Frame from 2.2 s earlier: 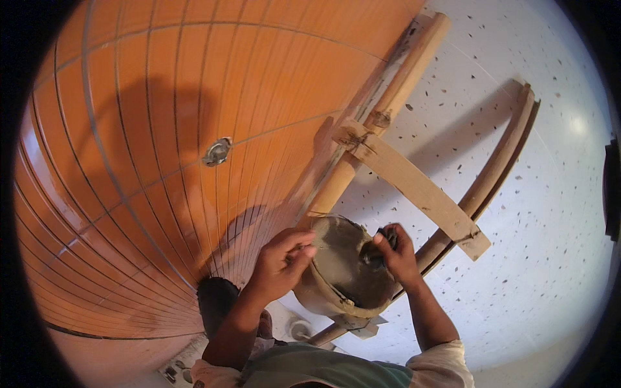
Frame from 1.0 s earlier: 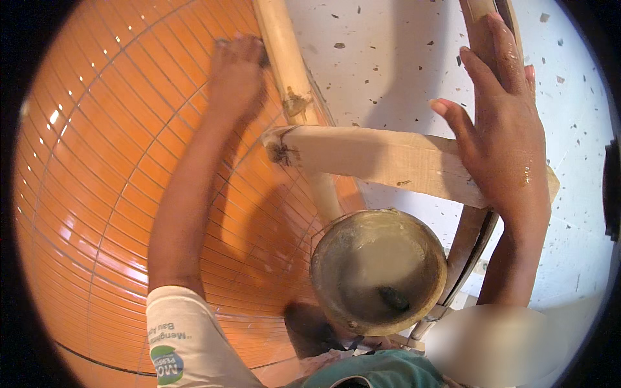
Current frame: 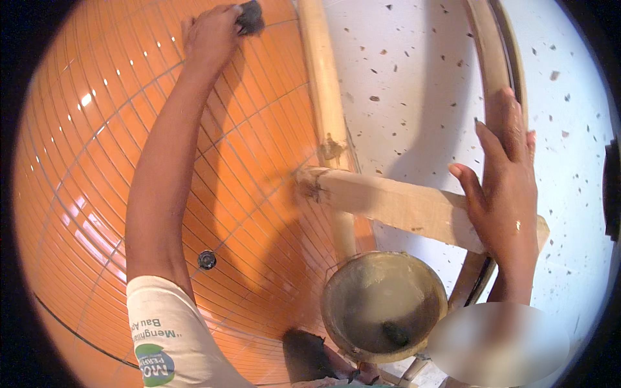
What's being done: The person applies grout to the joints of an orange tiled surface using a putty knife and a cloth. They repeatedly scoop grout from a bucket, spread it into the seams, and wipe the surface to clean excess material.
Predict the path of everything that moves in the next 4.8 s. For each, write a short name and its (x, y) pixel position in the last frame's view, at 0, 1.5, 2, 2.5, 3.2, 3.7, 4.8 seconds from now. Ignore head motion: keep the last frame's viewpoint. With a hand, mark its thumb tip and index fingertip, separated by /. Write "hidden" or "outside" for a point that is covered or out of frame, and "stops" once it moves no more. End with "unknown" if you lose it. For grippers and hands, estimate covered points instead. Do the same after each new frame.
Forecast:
dark gray wiping cloth: (246, 18) (285, 212) (276, 180) (268, 197) (236, 139) (227, 129) (252, 132)
left hand: (236, 30)/(241, 21) (278, 218)/(291, 203) (262, 192)/(271, 178) (259, 205)/(265, 186) (235, 169)/(236, 146) (226, 155)/(231, 134) (249, 149)/(259, 132)

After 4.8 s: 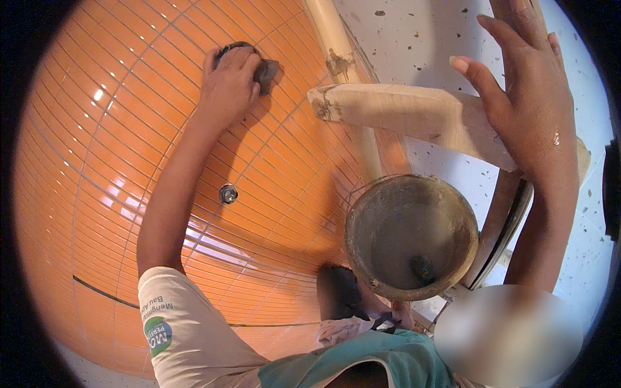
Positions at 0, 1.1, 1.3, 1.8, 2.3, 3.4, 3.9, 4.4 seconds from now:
dark gray wiping cloth: (252, 66) (299, 170) (245, 127) (280, 167) (291, 212) (279, 201) (316, 182) (337, 209)
green-handled putty knife: (420, 268) (420, 268) (420, 268) (420, 268) hidden hidden (417, 234) (471, 280)
left hand: (253, 82)/(260, 64) (297, 190)/(296, 164) (259, 150)/(251, 122) (288, 186)/(288, 163) (281, 217)/(279, 198) (278, 212)/(278, 199) (309, 197)/(307, 182) (361, 218)/(357, 207)

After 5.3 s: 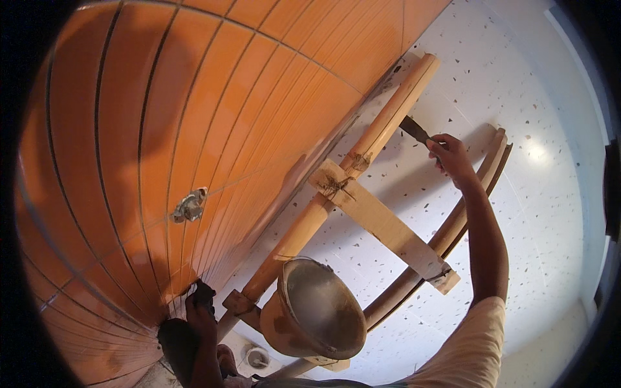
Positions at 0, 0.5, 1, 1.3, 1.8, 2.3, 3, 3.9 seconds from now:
green-handled putty knife: (421, 135) (408, 112) (412, 115) (414, 112) (408, 98) (426, 96) (392, 123) (374, 142)
right hand: (430, 142)/(430, 143) (415, 122)/(418, 123) (415, 123)/(418, 123) (416, 118)/(419, 121) (418, 113)/(420, 115) (429, 104)/(430, 104) (408, 136)/(410, 126) (389, 159)/(392, 148)

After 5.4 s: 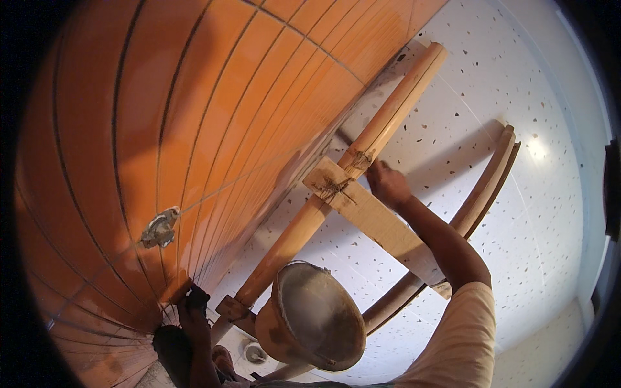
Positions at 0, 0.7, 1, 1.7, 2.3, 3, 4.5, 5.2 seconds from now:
green-handled putty knife: (355, 149) (347, 161) (380, 173) (357, 260) (327, 178) (341, 161) (305, 206) (302, 210)
right hand: (368, 173)/(373, 163) (359, 190)/(358, 170) (383, 180)/(383, 171) (364, 276)/(365, 267) (343, 197)/(347, 192) (344, 198)/(347, 189) (320, 223)/(324, 214) (315, 235)/(312, 226)

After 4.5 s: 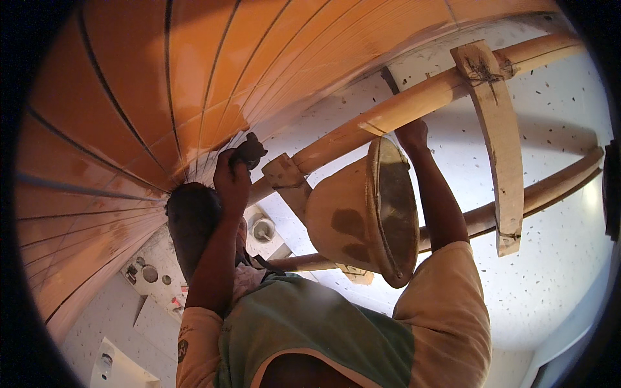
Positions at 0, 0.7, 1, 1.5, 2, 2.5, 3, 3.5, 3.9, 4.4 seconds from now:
green-handled putty knife: (393, 89) (386, 92) (381, 94) (400, 82) (429, 72) (430, 72) (430, 76) (461, 54) (483, 40) hidden
right hand: (403, 113)/(409, 106) (390, 123)/(390, 113) (391, 118)/(390, 107) (399, 114)/(401, 107) (416, 107)/(419, 101) (423, 109)/(427, 102) (429, 107)/(433, 105) (453, 87)/(462, 82) (470, 76)/(482, 73) (447, 101)/(456, 94)

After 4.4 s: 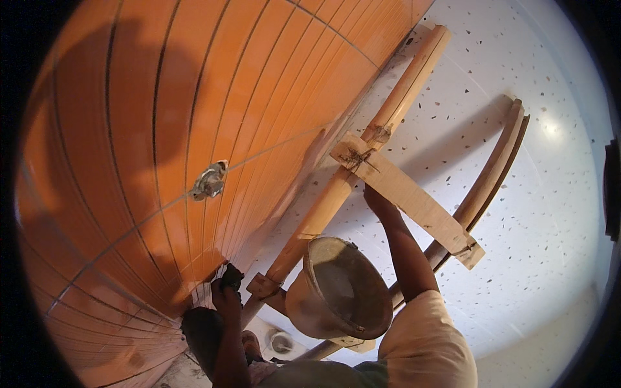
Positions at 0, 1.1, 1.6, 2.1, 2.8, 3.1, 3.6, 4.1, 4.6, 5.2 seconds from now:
dark gray wiping cloth: (231, 277) (291, 138) (355, 65) (343, 98) (395, 24) (393, 25) outside (266, 100) (324, 69) (281, 195)
green-handled putty knife: hidden (421, 236) (408, 242) (401, 245) (394, 254) (399, 256) (401, 253) (404, 242) (409, 242) (410, 244)
left hand: (225, 287)/(225, 281) (275, 151)/(283, 141) (344, 75)/(362, 66) (344, 87)/(341, 87) (390, 24)/(399, 24) (385, 29)/(397, 28) outside (228, 102)/(279, 61) (297, 78)/(317, 59) (267, 193)/(278, 174)
right hand: (368, 177)/(373, 165) (408, 259)/(415, 248) (398, 264)/(415, 252) (391, 268)/(407, 254) (386, 274)/(401, 260) (390, 276)/(408, 263) (393, 273)/(411, 261) (398, 266)/(411, 254) stops

